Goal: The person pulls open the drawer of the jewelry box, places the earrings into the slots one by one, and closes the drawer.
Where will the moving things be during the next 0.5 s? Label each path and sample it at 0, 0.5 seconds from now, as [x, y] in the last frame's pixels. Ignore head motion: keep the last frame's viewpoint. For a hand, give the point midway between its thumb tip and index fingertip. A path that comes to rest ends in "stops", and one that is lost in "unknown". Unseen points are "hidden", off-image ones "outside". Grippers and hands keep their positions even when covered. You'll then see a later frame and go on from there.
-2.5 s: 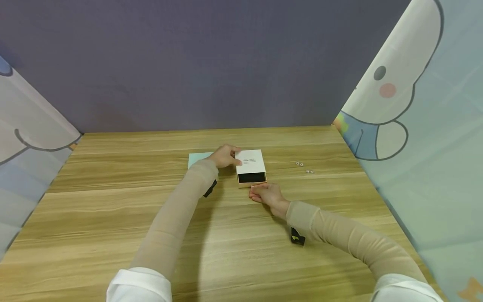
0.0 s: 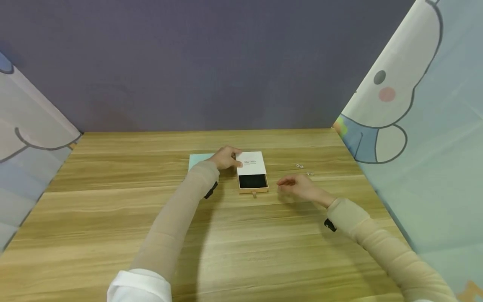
right hand: [279, 189] [309, 169]

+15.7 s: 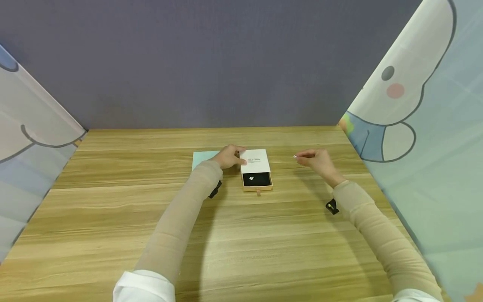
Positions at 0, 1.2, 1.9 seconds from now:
small white stud earring: [295, 157] [278, 167] [270, 173]
right hand: [298, 157] [280, 168] [272, 175]

